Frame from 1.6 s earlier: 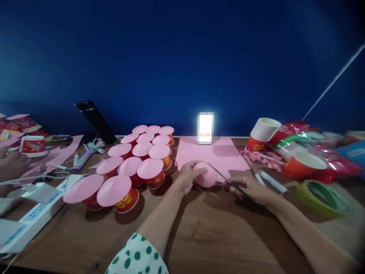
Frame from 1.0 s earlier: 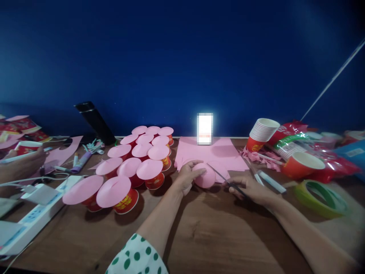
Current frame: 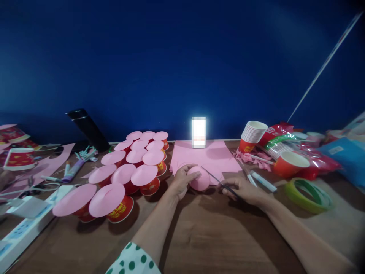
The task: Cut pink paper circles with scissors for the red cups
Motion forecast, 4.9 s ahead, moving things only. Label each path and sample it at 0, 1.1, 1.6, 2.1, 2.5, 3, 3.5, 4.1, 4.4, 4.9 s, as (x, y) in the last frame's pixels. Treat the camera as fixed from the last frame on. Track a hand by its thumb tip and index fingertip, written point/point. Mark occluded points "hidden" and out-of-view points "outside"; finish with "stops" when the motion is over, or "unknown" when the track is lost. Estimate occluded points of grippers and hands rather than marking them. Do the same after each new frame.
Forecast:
pink paper circle: (199, 179) (193, 171) (190, 166) (187, 167) (187, 167) (200, 171) (211, 172) (216, 154) stops
black-handled scissors: (222, 184) (232, 168) (237, 170) stops
left hand: (200, 173)/(197, 165) (190, 164)/(188, 160) (186, 165)/(183, 160) (182, 165)/(180, 160) (182, 165)/(180, 160) (197, 169)/(194, 162) (202, 186)/(195, 177) (202, 210)/(200, 190) (201, 196)/(192, 174) (196, 187)/(186, 170)
right hand: (222, 191)/(216, 189) (234, 173)/(235, 167) (240, 176)/(241, 177) (223, 182)/(218, 175) (222, 184)/(219, 186) (220, 183)/(215, 173) (221, 169)/(218, 161) (219, 157)/(218, 148) (207, 186)/(203, 177) (204, 185)/(201, 177)

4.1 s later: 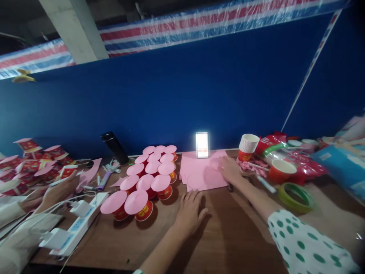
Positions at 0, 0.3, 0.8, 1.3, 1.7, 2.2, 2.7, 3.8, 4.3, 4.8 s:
red paper cup: (249, 142) (249, 142) (249, 142) (249, 142) (249, 142) (249, 142) (248, 142) (248, 140) (253, 130) (210, 181)
left hand: (206, 209)/(205, 194) (205, 199)/(198, 182) (201, 192)/(192, 178) (200, 191)/(194, 181) (199, 191)/(193, 182) (198, 191)/(192, 182) (198, 191)/(192, 182) (198, 191)/(192, 182) (197, 190)/(192, 182) (197, 189)/(190, 178)
right hand: (220, 166)/(219, 159) (210, 191)/(207, 184) (208, 190)/(206, 183) (207, 190)/(204, 182) (209, 190)/(206, 180) (268, 166)/(269, 158) (251, 143)/(249, 137) (247, 141)/(251, 141) (249, 131)/(254, 128) (217, 186)/(215, 186)

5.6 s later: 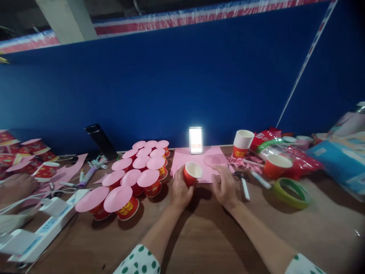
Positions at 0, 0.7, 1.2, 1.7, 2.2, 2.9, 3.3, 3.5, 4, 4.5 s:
red paper cup: (192, 174) (181, 171) (183, 173) (189, 176) (191, 182) (195, 185) stops
left hand: (194, 182)/(185, 166) (188, 174)/(178, 166) (190, 177)/(178, 166) (194, 183)/(181, 168) (199, 189)/(187, 175) (202, 197)/(189, 177) stops
right hand: (215, 176)/(212, 169) (214, 175)/(212, 169) (214, 176)/(212, 171) (212, 181)/(209, 176) (213, 183)/(209, 178) (206, 189)/(205, 190) stops

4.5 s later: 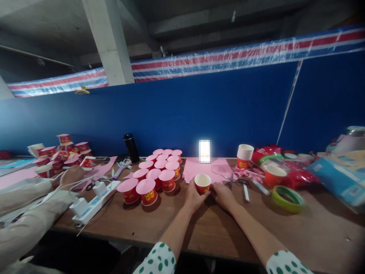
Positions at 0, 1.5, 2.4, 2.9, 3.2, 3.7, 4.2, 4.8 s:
right hand: (211, 189)/(210, 190) (232, 182)/(236, 178) (242, 180)/(237, 177) (243, 183)/(237, 178) (243, 182)/(240, 176) (243, 181)/(239, 175) (239, 187)/(238, 180) (230, 185)/(229, 185)

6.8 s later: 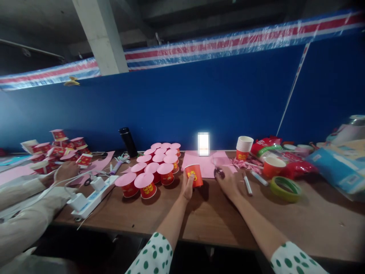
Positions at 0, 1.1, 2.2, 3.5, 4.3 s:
black-handled scissors: (219, 171) (229, 174) stops
red paper cup: (194, 176) (195, 175) (201, 182) stops
white marker pen: (248, 185) hidden (234, 201) (219, 200) (221, 202)
left hand: (193, 174)/(191, 168) (196, 174)/(191, 170) (205, 185)/(204, 171) (222, 206)/(225, 215) (218, 194)/(220, 196)
right hand: (219, 173)/(216, 167) (241, 177)/(236, 172) (222, 183)/(220, 183) (242, 167)/(240, 169) (214, 205)/(209, 188)

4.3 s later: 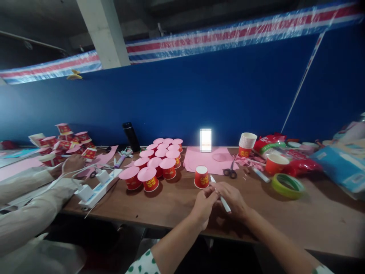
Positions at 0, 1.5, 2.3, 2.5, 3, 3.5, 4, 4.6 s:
red paper cup: (201, 177) (201, 166) stops
white marker pen: (221, 196) (219, 173) (219, 181) stops
left hand: (219, 189)/(221, 191) (196, 164)/(201, 162) (194, 163)/(201, 164) (196, 163)/(203, 164) (194, 162)/(200, 162) (195, 164)/(202, 165) stops
right hand: (215, 200)/(210, 183) (213, 174)/(214, 164) (213, 178)/(211, 174) (212, 178)/(210, 174) stops

